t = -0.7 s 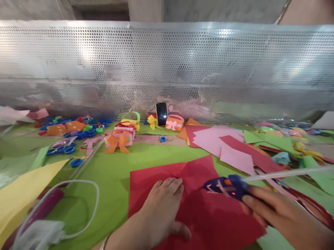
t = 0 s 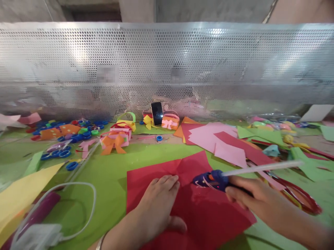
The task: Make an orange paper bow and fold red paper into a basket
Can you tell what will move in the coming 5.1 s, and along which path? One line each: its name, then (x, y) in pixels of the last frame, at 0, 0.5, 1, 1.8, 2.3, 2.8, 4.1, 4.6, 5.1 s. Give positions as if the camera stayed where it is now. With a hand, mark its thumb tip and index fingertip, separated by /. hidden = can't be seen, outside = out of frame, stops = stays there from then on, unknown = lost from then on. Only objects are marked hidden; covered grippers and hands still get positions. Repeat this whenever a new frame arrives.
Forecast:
red paper sheet: (188, 203) (186, 199) (185, 197) (186, 196) (185, 196) (184, 191) (200, 203) (209, 186) (203, 187)
blue hot glue gun: (213, 181) (209, 176) (213, 170) (242, 164) (258, 159) outside (333, 178) hidden hidden
left hand: (189, 238)/(180, 182) (187, 236)/(182, 182) (185, 233)/(179, 182) (186, 231)/(183, 183) (184, 230)/(181, 183) (186, 217)/(179, 177) (182, 182)/(193, 191) (189, 197)/(188, 188) (190, 188)/(182, 187)
right hand: (226, 186)/(234, 199) (219, 180)/(224, 190) (222, 175)/(230, 185) (245, 167)/(247, 174) (263, 166)/(264, 175) outside/(312, 171) (182, 165)/(170, 161) (192, 196)/(179, 189) (204, 193)/(195, 197)

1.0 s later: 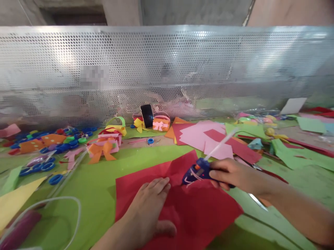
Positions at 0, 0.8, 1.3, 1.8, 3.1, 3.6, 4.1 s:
red paper sheet: (176, 200) (177, 200) (177, 199) (176, 194) (188, 206) (197, 187) (192, 189)
blue hot glue gun: (199, 172) (227, 162) (242, 155) (312, 180) (301, 170) hidden hidden
left hand: (177, 237)/(171, 185) (178, 235)/(175, 186) (177, 235)/(173, 186) (177, 222)/(170, 180) (171, 186)/(182, 194) (178, 200)/(179, 191) (178, 192)/(172, 190)
right hand: (209, 175)/(218, 183) (231, 164)/(234, 171) (248, 162)/(250, 171) (322, 166)/(293, 161) (169, 169)/(158, 166) (181, 199)/(168, 193) (193, 194)/(184, 199)

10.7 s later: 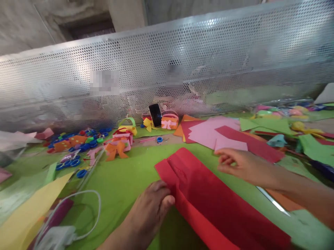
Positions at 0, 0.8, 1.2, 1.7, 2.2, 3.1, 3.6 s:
red paper sheet: (211, 201) (214, 198) (214, 202) (202, 199) (208, 200) (204, 195) (204, 199)
left hand: (174, 196)/(174, 204) (198, 195)/(195, 205) (183, 202)/(198, 199) (170, 190)/(181, 194) (183, 188)/(182, 201) (185, 195)/(189, 202) (185, 192)/(184, 198)

